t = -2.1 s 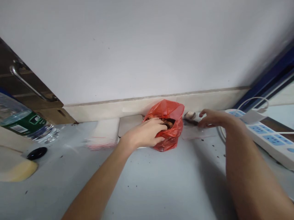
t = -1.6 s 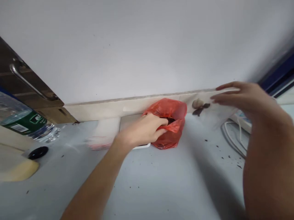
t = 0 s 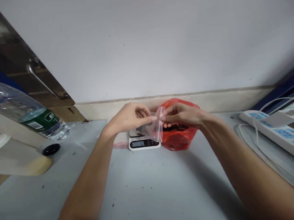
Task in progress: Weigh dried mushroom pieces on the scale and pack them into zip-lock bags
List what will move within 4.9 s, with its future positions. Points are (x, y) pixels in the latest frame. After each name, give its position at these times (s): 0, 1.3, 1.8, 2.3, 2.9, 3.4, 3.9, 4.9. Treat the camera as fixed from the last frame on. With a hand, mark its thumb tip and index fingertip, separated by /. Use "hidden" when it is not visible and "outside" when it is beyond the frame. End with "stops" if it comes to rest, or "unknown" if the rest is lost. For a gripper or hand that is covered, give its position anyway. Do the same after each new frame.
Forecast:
clear zip-lock bag: (153, 125) (154, 113) (170, 98) (173, 105) (183, 91) (157, 104) (100, 117) (109, 135)
small bunch of pale and dark dried mushroom pieces: hidden (143, 119) (154, 97) (174, 116) hidden hidden hidden hidden
left hand: (156, 119)/(150, 120) (144, 113)/(145, 117) (147, 97)/(144, 90) (163, 91)/(157, 83) (171, 78)/(161, 73) (144, 89)/(138, 91) (101, 116)/(97, 121) (124, 136)/(127, 124)
right hand: (155, 123)/(169, 126) (162, 112)/(168, 112) (170, 110)/(167, 79) (204, 113)/(210, 116) (189, 107)/(190, 110) (171, 104)/(176, 97) (115, 114)/(113, 116) (124, 149)/(116, 153)

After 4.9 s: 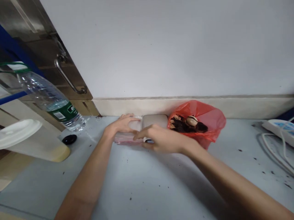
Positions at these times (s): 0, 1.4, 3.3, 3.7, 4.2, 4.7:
red plastic bag: (198, 124) (198, 124) (198, 124) (201, 130) stops
left hand: (139, 133)/(141, 122) (170, 115)/(165, 121) (158, 127)/(155, 130) (184, 122)/(180, 124) (185, 126)/(180, 130) (185, 131)/(179, 131)
right hand: (143, 145)/(135, 148) (205, 96)/(213, 102) (186, 127)/(188, 126) (188, 127)/(188, 128) (195, 125)/(193, 126) (203, 126)/(193, 126)

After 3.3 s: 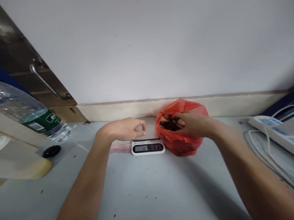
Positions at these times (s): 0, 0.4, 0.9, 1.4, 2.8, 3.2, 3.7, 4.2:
pale round dried mushroom piece: hidden hidden hidden hidden hidden (153, 111) (158, 116) (156, 118)
left hand: (144, 133)/(142, 136) (168, 127)/(167, 128) (170, 131)/(167, 134) (170, 137)/(166, 136) (134, 128)/(132, 119) (133, 133)/(132, 124) (135, 135)/(135, 131) (158, 172)/(154, 158)
right hand: (174, 130)/(176, 129) (176, 130)/(177, 131) (183, 127)/(181, 129) (191, 128)/(181, 128) (144, 129)/(145, 124) (145, 116)/(145, 111) (155, 123)/(153, 120) (155, 123)/(150, 119)

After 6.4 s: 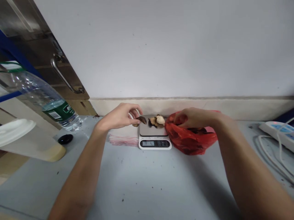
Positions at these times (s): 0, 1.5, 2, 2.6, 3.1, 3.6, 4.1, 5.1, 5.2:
long brown dried mushroom piece: (140, 120) (148, 142) hidden hidden hidden hidden hidden hidden hidden
dark dried mushroom piece: hidden hidden hidden hidden hidden hidden (155, 120) (150, 126) (150, 126)
left hand: (139, 122)/(142, 118) (141, 131)/(140, 115) (144, 138)/(149, 112) (149, 135)/(151, 115) (146, 134)/(151, 119) (147, 134)/(152, 120) (145, 132)/(148, 117) (118, 128)/(122, 127) (119, 123)/(123, 122)
right hand: (180, 127)/(180, 130) (153, 144)/(149, 144) unknown

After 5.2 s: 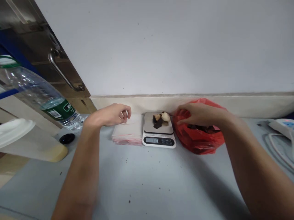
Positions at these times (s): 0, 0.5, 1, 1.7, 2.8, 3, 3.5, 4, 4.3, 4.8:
clear zip-lock bag: (128, 129) (137, 116) (147, 117) (148, 115) (145, 120) (145, 121) (143, 118) (144, 115) (144, 113) (159, 121)
brown curled dried mushroom piece: (157, 117) hidden hidden hidden (156, 118) (158, 117) (155, 114) (153, 120) (153, 124) (151, 131)
pale round dried mushroom piece: (165, 117) hidden hidden hidden hidden hidden (163, 112) (156, 110) (157, 116) (158, 128)
dark dried mushroom piece: (158, 124) (158, 124) (158, 124) (158, 124) (160, 118) (161, 115) (159, 112) (157, 119) (157, 125) (155, 136)
left hand: (123, 122)/(126, 121) (134, 106)/(134, 102) (157, 141)/(159, 96) (150, 128)/(157, 105) (144, 133)/(148, 114) (145, 133)/(148, 114) (151, 131)/(150, 114) (154, 128)/(153, 112) (155, 126)/(157, 109) (155, 110)/(151, 106)
right hand: (183, 122)/(178, 120) (145, 119)/(150, 126) (154, 116)/(151, 112) (153, 121)/(151, 121) (162, 124)/(154, 123) (163, 121)/(154, 123) (158, 119)/(146, 117) (148, 120)/(146, 110) (151, 114)/(139, 98) (155, 107)/(171, 109)

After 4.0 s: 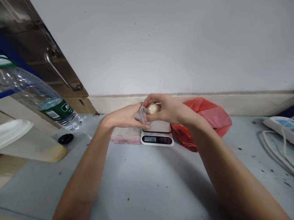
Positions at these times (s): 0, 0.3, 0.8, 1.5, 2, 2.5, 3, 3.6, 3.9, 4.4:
clear zip-lock bag: (142, 114) (141, 112) (154, 120) (160, 115) (161, 119) (160, 118) (161, 116) (163, 115) (168, 118) (260, 88)
brown curled dried mushroom piece: (151, 119) (150, 123) (148, 131) hidden hidden hidden hidden hidden hidden hidden
pale round dried mushroom piece: (153, 109) (154, 115) (155, 127) (163, 123) (162, 126) (161, 126) (159, 124) (160, 123) (168, 123) (243, 85)
dark dried mushroom piece: (154, 119) (153, 124) (151, 136) (162, 129) hidden hidden hidden hidden hidden hidden
left hand: (151, 128)/(151, 112) (152, 125)/(155, 109) (152, 110)/(148, 105) (151, 104)/(146, 102) (158, 105)/(157, 111) (157, 103)/(156, 109) (150, 100)/(148, 106) (152, 99)/(150, 106) (165, 101)/(168, 106) (202, 126)/(202, 122)
right hand: (146, 119)/(143, 110) (147, 114)/(136, 98) (151, 107)/(167, 109) (169, 101)/(176, 103) (163, 106)/(164, 107) (161, 105)/(163, 110) (178, 105)/(179, 108) (183, 107)/(186, 111) (171, 124)/(168, 124) (263, 100)/(241, 78)

